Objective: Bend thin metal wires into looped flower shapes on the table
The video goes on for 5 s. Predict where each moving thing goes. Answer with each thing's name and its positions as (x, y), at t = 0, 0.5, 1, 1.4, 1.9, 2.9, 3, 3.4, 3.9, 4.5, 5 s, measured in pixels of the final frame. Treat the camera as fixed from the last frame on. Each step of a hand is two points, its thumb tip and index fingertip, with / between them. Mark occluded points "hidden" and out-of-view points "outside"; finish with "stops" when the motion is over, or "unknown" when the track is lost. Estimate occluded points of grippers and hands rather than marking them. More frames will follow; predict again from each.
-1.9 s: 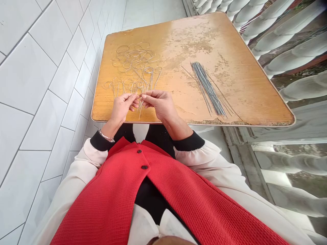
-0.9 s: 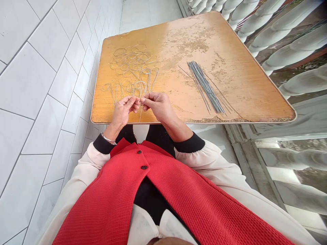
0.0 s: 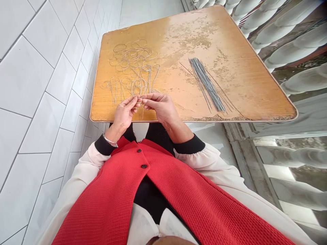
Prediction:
left hand: (136, 99)/(139, 97) (135, 97)/(137, 97) (136, 101)/(138, 95) (138, 99)/(136, 100) (140, 97)/(140, 99) (132, 93)/(132, 94) (133, 94)/(133, 94) (135, 95)/(135, 96) (136, 94)/(136, 96) (135, 95)/(136, 96) (133, 95)/(133, 94)
right hand: (139, 101)/(140, 100) (140, 99)/(145, 102) (141, 98)/(145, 102) (141, 98)/(145, 101) (139, 99)/(144, 103) (140, 104)/(140, 101) (140, 104)/(140, 101) (142, 99)/(144, 103) (142, 100)/(147, 104) (142, 102)/(143, 100) (143, 102)/(143, 100)

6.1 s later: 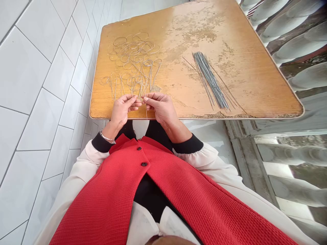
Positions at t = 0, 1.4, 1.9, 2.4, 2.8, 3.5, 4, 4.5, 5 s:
left hand: (136, 96)/(136, 97) (133, 97)/(133, 86) (136, 100)/(139, 99) (135, 98)/(137, 100) (134, 97)/(135, 101) (127, 89)/(126, 85) (141, 104)/(137, 80) (138, 98)/(138, 81) (139, 98)/(137, 77)
right hand: (140, 99)/(143, 99) (140, 100)/(143, 97) (139, 102)/(141, 98) (137, 103)/(139, 99) (136, 105)/(138, 102) (139, 103)/(140, 99) (142, 105)/(141, 100) (142, 106)/(139, 102) (141, 102)/(140, 99)

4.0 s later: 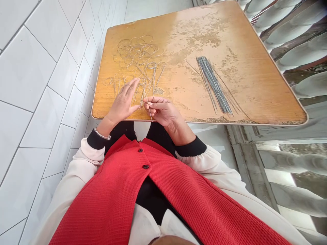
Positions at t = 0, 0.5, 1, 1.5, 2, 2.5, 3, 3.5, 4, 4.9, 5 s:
thin metal wire: (147, 104) (145, 104) (145, 102) (144, 102) (143, 96) (142, 99) (141, 99) hidden hidden hidden hidden
left hand: (143, 106)/(141, 82) (141, 99)/(141, 82) (141, 100)/(140, 79) (141, 101)/(138, 80) (136, 94)/(137, 80) (131, 94)/(135, 86) (133, 96)/(138, 89) (134, 93)/(136, 80) (128, 100)/(131, 95) (130, 104)/(134, 101) (131, 103)/(134, 101)
right hand: (145, 106)/(143, 102) (145, 108)/(142, 103) (143, 104)/(143, 100) (139, 102)/(143, 100) (143, 97)/(143, 94) (143, 104)/(138, 102) (140, 108)/(136, 103) (144, 106)/(137, 98) (222, 83)/(215, 80) (206, 79)/(216, 79) (207, 79)/(216, 80)

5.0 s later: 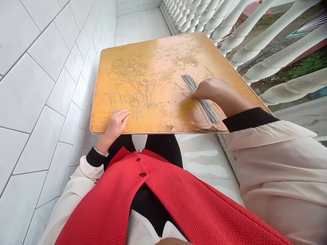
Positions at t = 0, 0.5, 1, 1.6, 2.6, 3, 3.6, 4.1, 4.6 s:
thin metal wire: hidden (203, 95) (201, 93) (151, 105) (141, 92) (141, 95) (139, 97) (141, 100) (140, 101)
left hand: (128, 117)/(131, 114) (128, 116)/(131, 114) (127, 117)/(130, 115) (131, 98)/(130, 90) (132, 85)/(134, 91) (135, 90)/(136, 93) (134, 94)/(135, 93) (133, 95)/(133, 94) (126, 96)/(127, 95)
right hand: (193, 94)/(200, 94) (200, 89)/(199, 94) (202, 92)/(200, 94) (152, 108)/(153, 107) (143, 86)/(147, 94) (144, 87)/(145, 93) (140, 96)/(139, 101) (139, 96)/(141, 103) (141, 101)/(141, 103)

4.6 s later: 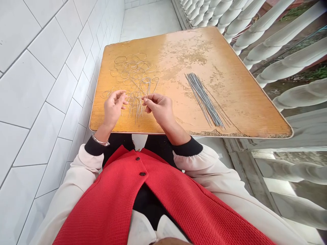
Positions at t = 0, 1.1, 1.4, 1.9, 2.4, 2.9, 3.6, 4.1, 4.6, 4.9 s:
thin metal wire: (141, 99) (142, 103) (141, 104) (141, 104) (139, 103) (138, 106) stops
left hand: (126, 94)/(127, 93) (136, 105)/(132, 105) (140, 102)/(133, 109) (139, 104)/(138, 93) (132, 95)/(130, 99) (134, 100)/(133, 101) (132, 98)/(132, 100) (136, 103)/(136, 104) (134, 104)/(135, 106) (133, 100)/(134, 106)
right hand: (141, 99)/(142, 101) (141, 100)/(142, 102) (138, 102)/(141, 104) (140, 103)/(141, 103) (140, 105)/(140, 104) (139, 106)/(139, 105) (137, 104)/(139, 105) (141, 102)/(142, 107) (136, 106)/(140, 108) (137, 107)/(138, 106)

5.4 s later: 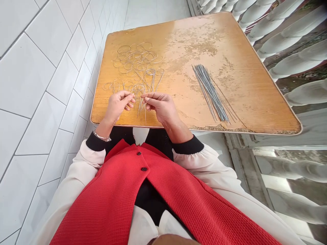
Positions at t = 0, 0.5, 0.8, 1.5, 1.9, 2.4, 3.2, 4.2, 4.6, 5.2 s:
thin metal wire: (142, 99) (141, 100) (141, 100) (142, 99) (141, 98) (141, 97) (143, 98) (147, 104) stops
left hand: (136, 92)/(133, 98) (136, 94)/(135, 99) (135, 96)/(136, 99) (136, 96)/(137, 100) (133, 93)/(134, 96) (132, 94)/(134, 97) (134, 94)/(135, 95) (137, 108)/(143, 88) (141, 104)/(143, 101) (145, 105)/(143, 98)

